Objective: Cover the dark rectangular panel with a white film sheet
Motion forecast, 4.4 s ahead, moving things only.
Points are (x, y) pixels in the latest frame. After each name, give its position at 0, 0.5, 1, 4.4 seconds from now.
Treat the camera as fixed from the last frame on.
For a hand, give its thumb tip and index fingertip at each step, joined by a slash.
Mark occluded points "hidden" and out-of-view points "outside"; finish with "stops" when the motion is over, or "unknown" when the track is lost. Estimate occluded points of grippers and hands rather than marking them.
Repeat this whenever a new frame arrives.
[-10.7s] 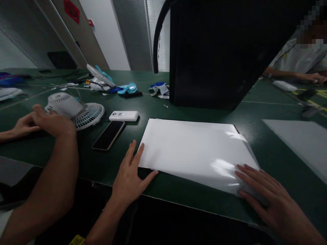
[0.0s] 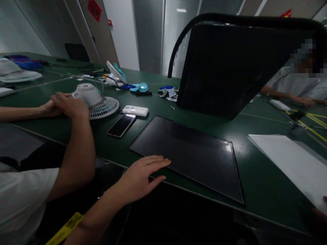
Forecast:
left hand: (164, 177)/(171, 164) (165, 160)/(163, 147) (165, 153)/(154, 135) (158, 153)/(156, 138)

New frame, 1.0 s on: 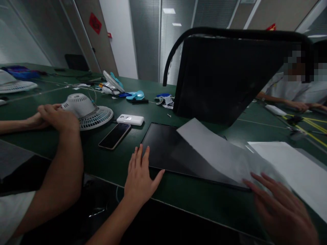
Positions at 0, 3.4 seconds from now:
left hand: (160, 167)/(148, 148) (152, 168)/(150, 151)

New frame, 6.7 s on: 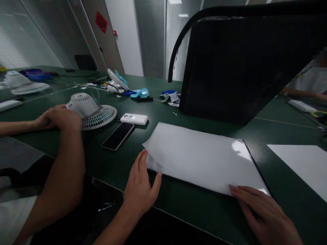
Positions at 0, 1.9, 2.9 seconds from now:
opaque white film sheet: (306, 165) hidden (204, 157)
left hand: (156, 170)/(148, 151) (158, 170)/(146, 151) (159, 170)/(157, 156)

